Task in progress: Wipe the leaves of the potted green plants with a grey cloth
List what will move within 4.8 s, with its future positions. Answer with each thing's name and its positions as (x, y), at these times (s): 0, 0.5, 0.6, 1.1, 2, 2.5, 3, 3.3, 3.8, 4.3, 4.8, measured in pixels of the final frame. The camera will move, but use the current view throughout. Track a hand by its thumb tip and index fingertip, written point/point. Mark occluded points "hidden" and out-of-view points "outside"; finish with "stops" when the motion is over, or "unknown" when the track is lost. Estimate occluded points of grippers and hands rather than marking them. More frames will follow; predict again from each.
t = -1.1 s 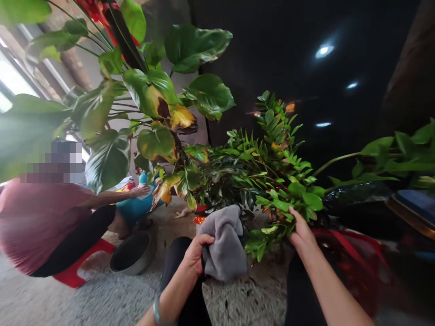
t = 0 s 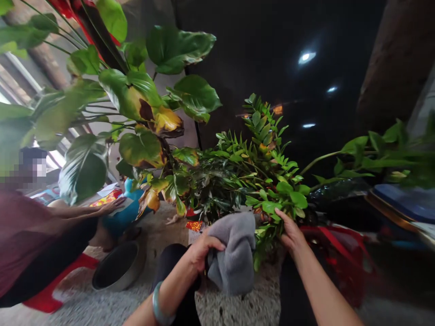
grey cloth: (232, 252) (235, 236) (227, 214) (236, 231) (226, 208) (221, 202) (200, 198) (197, 218) (199, 210) (214, 216) (224, 228)
left hand: (221, 246)/(225, 230) (224, 229)/(227, 219) (215, 217)/(218, 206) (222, 231)/(225, 221) (220, 215)/(220, 206) (213, 203)/(212, 198) (201, 209)/(197, 201) (192, 224)/(187, 212) (195, 213)/(189, 199) (207, 216)/(203, 200) (216, 224)/(214, 209)

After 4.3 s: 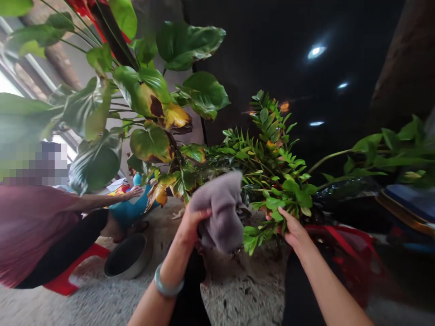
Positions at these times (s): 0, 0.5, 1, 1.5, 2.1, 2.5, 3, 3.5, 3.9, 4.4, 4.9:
grey cloth: (220, 212) (231, 224) (237, 239) (257, 260) (233, 223) (243, 250) (237, 250) (244, 256) (215, 205) (207, 199) (199, 194)
left hand: (214, 212)/(210, 196) (223, 219)/(221, 205) (230, 237)/(231, 217) (252, 259)/(248, 240) (226, 220)/(225, 204) (237, 237)/(241, 220) (232, 235)/(234, 219) (239, 241)/(239, 222) (211, 210)/(209, 203) unknown

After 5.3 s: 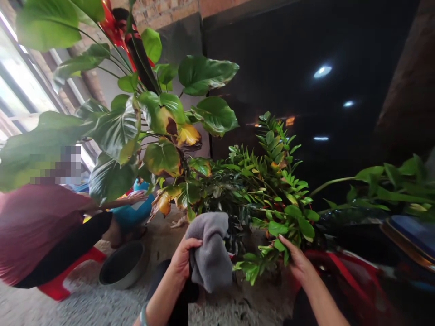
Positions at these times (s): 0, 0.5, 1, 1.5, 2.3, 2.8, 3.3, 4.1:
grey cloth: (209, 250) (202, 247) (225, 208) (231, 206) (223, 216) (215, 231) (219, 243) (213, 229)
left hand: (201, 245)/(201, 235) (197, 242)/(197, 232) (220, 216)/(219, 205) (230, 215)/(229, 206) (215, 222)/(216, 209) (206, 238)/(206, 229) (208, 244)/(211, 238) (212, 227)/(210, 223)

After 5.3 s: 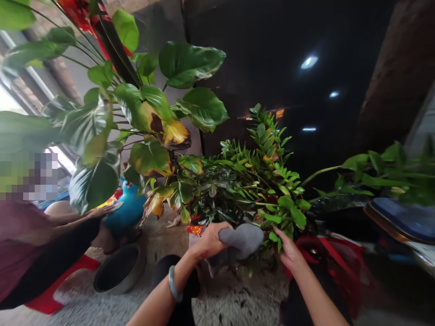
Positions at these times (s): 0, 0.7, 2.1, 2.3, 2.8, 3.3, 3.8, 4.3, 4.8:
grey cloth: (238, 244) (243, 222) (258, 263) (245, 240) (248, 247) (238, 255) (244, 267) (240, 255) (235, 245)
left hand: (227, 240)/(233, 236) (235, 226)/(235, 216) (244, 275)/(249, 273) (234, 238)/(240, 233) (236, 243)/(240, 236) (225, 256)/(231, 248) (228, 264)/(234, 255) (226, 259)/(232, 251) (217, 250)/(223, 238)
right hand: (270, 227)/(271, 227) (269, 227)/(268, 228) (270, 225)/(269, 226) (265, 229)/(267, 229) (268, 228)/(267, 229) (267, 228)/(266, 229) (264, 217)/(264, 220) (264, 220)/(265, 220) (266, 220)/(268, 223)

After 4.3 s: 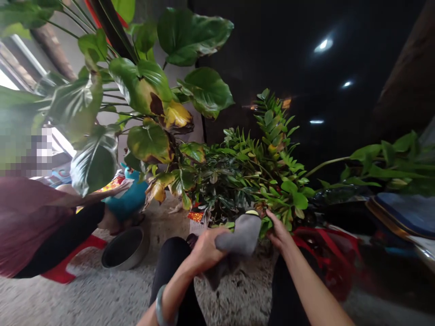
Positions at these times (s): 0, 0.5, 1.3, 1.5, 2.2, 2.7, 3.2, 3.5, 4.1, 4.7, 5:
grey cloth: (238, 241) (233, 232) (228, 174) (233, 218) (210, 214) (197, 225) (207, 233) (208, 200) (219, 191) (227, 210) (217, 190)
left hand: (224, 245)/(231, 237) (216, 236)/(222, 225) (219, 188)/(221, 178) (219, 219)/(228, 214) (195, 215)/(201, 205) (192, 221)/(193, 214) (201, 224)/(201, 216) (206, 204)/(204, 197) (213, 203)/(217, 193) (214, 216)/(225, 209) (204, 200)/(209, 189)

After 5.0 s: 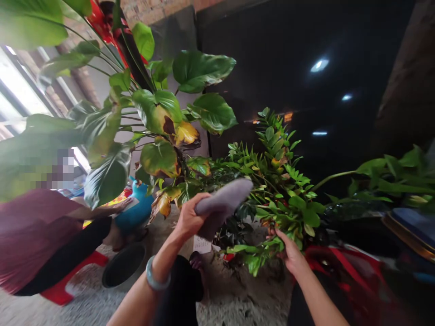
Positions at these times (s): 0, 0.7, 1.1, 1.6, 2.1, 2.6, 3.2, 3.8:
grey cloth: (223, 204) (204, 200) (206, 206) (216, 212) (242, 227) (237, 246) (235, 237) (219, 214)
left hand: (210, 214)/(215, 203) (200, 213)/(201, 202) (200, 213)/(196, 205) (212, 217)/(208, 209) (225, 226)/(230, 216) (223, 241)/(233, 235) (221, 233)/(227, 225) (205, 218)/(207, 209)

